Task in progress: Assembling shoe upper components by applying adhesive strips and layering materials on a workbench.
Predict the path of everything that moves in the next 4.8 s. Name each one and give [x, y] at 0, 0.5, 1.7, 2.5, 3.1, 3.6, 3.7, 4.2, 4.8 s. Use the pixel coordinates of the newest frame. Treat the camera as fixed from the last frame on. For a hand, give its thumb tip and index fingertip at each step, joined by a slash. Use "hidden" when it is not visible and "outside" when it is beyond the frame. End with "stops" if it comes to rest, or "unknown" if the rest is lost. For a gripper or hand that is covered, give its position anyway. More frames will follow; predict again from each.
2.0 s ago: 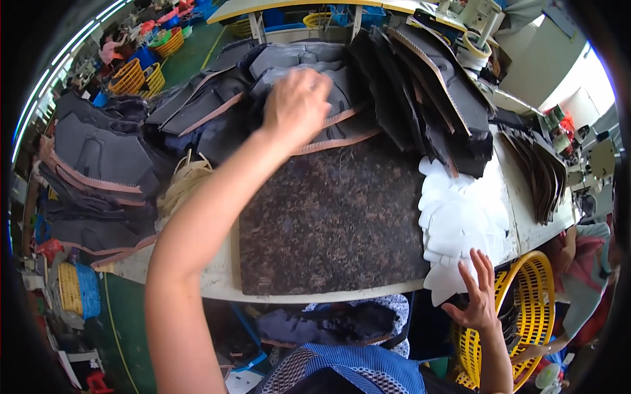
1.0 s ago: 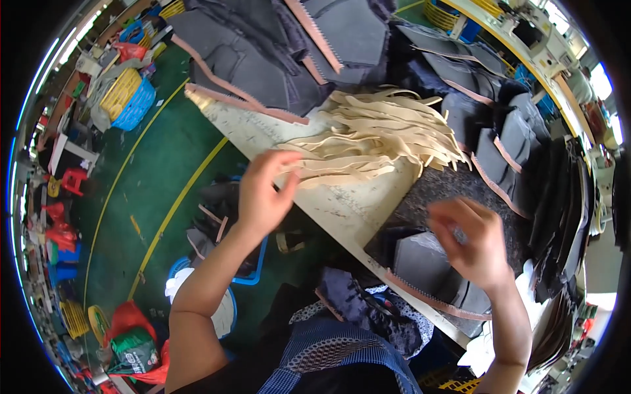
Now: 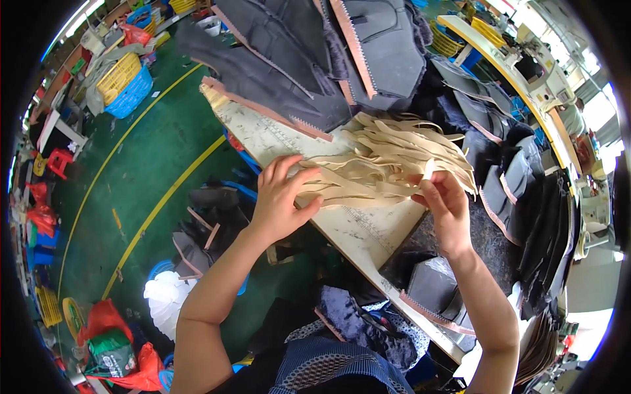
beige adhesive strip: [426, 175] [541, 198] hidden [291, 153] [287, 156] [290, 161] [287, 156] [243, 159] [378, 68]
bunch of grey shoe uppers: [261, 69] [261, 69] [261, 69] [261, 69] [200, 180] [209, 180] [189, 167] [110, 125] [286, 26]
bundle of beige adhesive strips: [389, 163] [402, 169] stops
left hand: [318, 200]/[317, 172] [272, 144]/[268, 145] [250, 194]/[237, 190] [220, 220]/[244, 219] [236, 217]/[238, 213] [245, 192]/[242, 196] [227, 194]/[227, 195] [79, 167]/[92, 144] [285, 6]/[269, 9]
right hand: [426, 182]/[421, 181] [541, 205]/[533, 194] [276, 165]/[280, 153] [285, 154]/[299, 144] [276, 159]/[298, 146] [282, 164]/[297, 153] [282, 158]/[292, 148] [255, 164]/[259, 144] [386, 78]/[385, 20]

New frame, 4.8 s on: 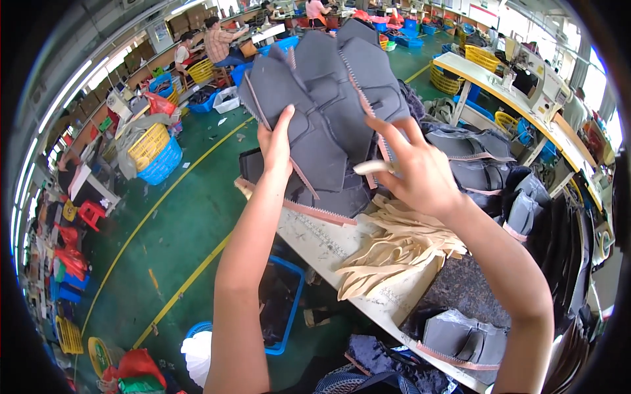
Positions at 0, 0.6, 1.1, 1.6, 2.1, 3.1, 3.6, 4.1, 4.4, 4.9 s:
grey fur-lined shoe upper with pink trim: [463, 342] [463, 342] [463, 342] [463, 342] [463, 342] [455, 359] [454, 360] [455, 361] [459, 359] [477, 350]
beige adhesive strip: [375, 167] [355, 110] [452, 141] [540, 263] [510, 334] [439, 338] [433, 345] [434, 339] [433, 337] [449, 307]
bunch of grey shoe uppers: [296, 123] [324, 104] [311, 116] [306, 112] stops
left hand: [291, 107]/[278, 104] [317, 77]/[317, 67] [326, 97]/[307, 73] [305, 78]/[288, 60] [433, 323]/[447, 291] [460, 344]/[460, 336] [445, 354]/[476, 323] [458, 351]/[469, 337] [461, 349]/[475, 336] [488, 323]/[509, 314]
right hand: [382, 172]/[373, 122] [354, 114]/[363, 84] [445, 106]/[438, 140] [537, 266]/[527, 269] [522, 345]/[512, 344] [474, 348]/[481, 343] [466, 356]/[480, 339] [470, 354]/[478, 344] [484, 351]/[489, 343] [494, 368]/[502, 362]

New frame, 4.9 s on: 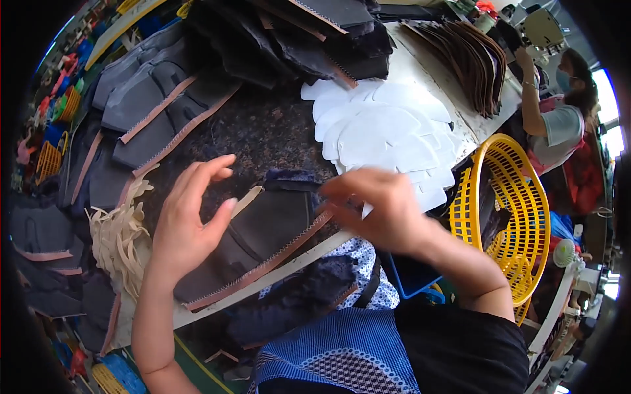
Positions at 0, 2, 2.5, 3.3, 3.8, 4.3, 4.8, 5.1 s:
grey fur-lined shoe upper with pink trim: [261, 239] [223, 256] [229, 248] [176, 196] [227, 247] [240, 236] [235, 258] [204, 244]
beige adhesive strip: [240, 205] [240, 205] [235, 211] [237, 216] [239, 221] [255, 208] [225, 231] [209, 243]
left hand: [230, 205]/[236, 163] [206, 267]/[180, 265] [225, 243]/[210, 226] [170, 159]/[172, 160] [225, 190]/[196, 168] [242, 217]/[225, 209] [264, 273]/[259, 258] [176, 270]/[171, 243]
right hand: [332, 207]/[329, 191] [278, 198]/[294, 187] [247, 235]/[240, 222] [210, 135]/[200, 128] [286, 266]/[273, 251] [295, 278]/[285, 210] [283, 270]/[236, 226] [271, 234]/[272, 233]

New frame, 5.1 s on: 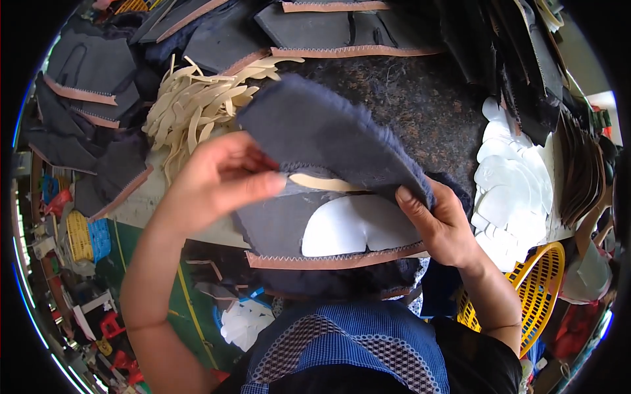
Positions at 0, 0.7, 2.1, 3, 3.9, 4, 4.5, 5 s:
grey fur-lined shoe upper with pink trim: [340, 187] [345, 223] [349, 274] stops
grey fur-lined shoe upper with pink trim: [330, 4] [330, 4] outside outside [428, 273] [399, 221] [330, 231] [330, 231]
grey fur-lined shoe upper with pink trim: [345, 32] [345, 32] [370, 125] [398, 128] [392, 54] [399, 67] [344, 73] [344, 73]
bundle of beige adhesive strips: [197, 108] [197, 108] [197, 108] [197, 108] [197, 108] [197, 108] [193, 129] [189, 121]
left hand: [275, 192]/[277, 154] [270, 171]/[289, 169] outside unknown
right hand: [394, 211]/[391, 210] [394, 265]/[379, 237] [406, 114]/[404, 90] [451, 27]/[444, 10] [454, 77]/[451, 59] [430, 71]/[435, 50] [210, 185]/[178, 189] [183, 201]/[172, 193]

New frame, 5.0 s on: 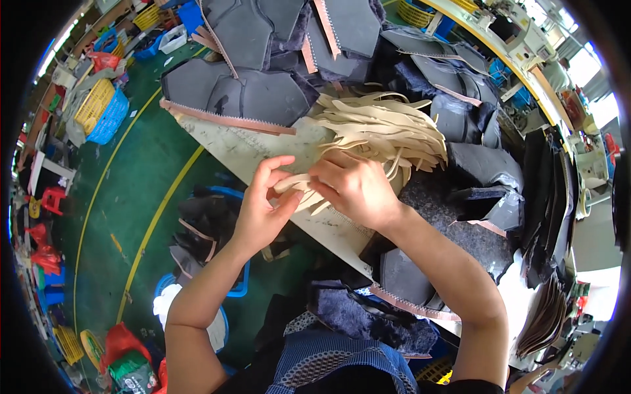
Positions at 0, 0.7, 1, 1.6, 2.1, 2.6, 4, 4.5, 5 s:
grey fur-lined shoe upper with pink trim: [414, 281] [414, 281] [414, 281] [414, 281] [439, 288] [426, 311] [411, 312] [407, 305] [408, 301]
beige adhesive strip: [301, 183] [401, 164] [452, 179] [499, 189] [544, 287] [475, 300] [467, 300] [465, 299] [470, 291]
bundle of beige adhesive strips: [375, 138] [371, 142] [368, 142] [370, 145] [382, 156] stops
left hand: [302, 196]/[292, 160] [295, 194]/[300, 189] [295, 196]/[304, 193] [332, 200]/[326, 189] [413, 271]/[416, 250] [424, 306]/[437, 277] [426, 303]/[437, 286] [428, 302]/[437, 286] [436, 292]/[454, 276]
right hand: [317, 187]/[318, 174] [438, 151]/[437, 149] [469, 174]/[469, 170] [498, 186]/[489, 176] [541, 290]/[532, 284] [450, 302]/[450, 297] [449, 298]/[460, 283] [447, 298]/[456, 285] [460, 293]/[465, 287]

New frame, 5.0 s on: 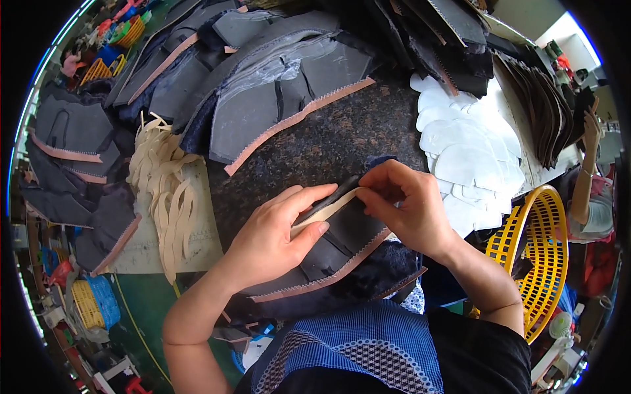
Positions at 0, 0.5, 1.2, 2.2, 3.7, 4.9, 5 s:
grey fur-lined shoe upper with pink trim: [325, 246] [331, 216] [331, 216] [331, 216] [320, 202] [337, 212] [339, 208]
beige adhesive strip: [325, 211] [298, 189] stops
white half-round heel stiffener: hidden hidden [547, 157] [325, 210] [323, 205] [330, 239] [330, 239]
left hand: [324, 226]/[333, 189] [329, 190]/[350, 137] [414, 190]/[436, 150] [289, 200]/[280, 212] [308, 240]/[307, 237] [352, 147]/[331, 115] [353, 156]/[330, 135]
right hand: [363, 198]/[365, 185] [421, 194]/[431, 169] [577, 163]/[570, 162] [363, 189]/[369, 201] [342, 236]/[336, 217] [365, 259]/[344, 225] [364, 260]/[344, 221]

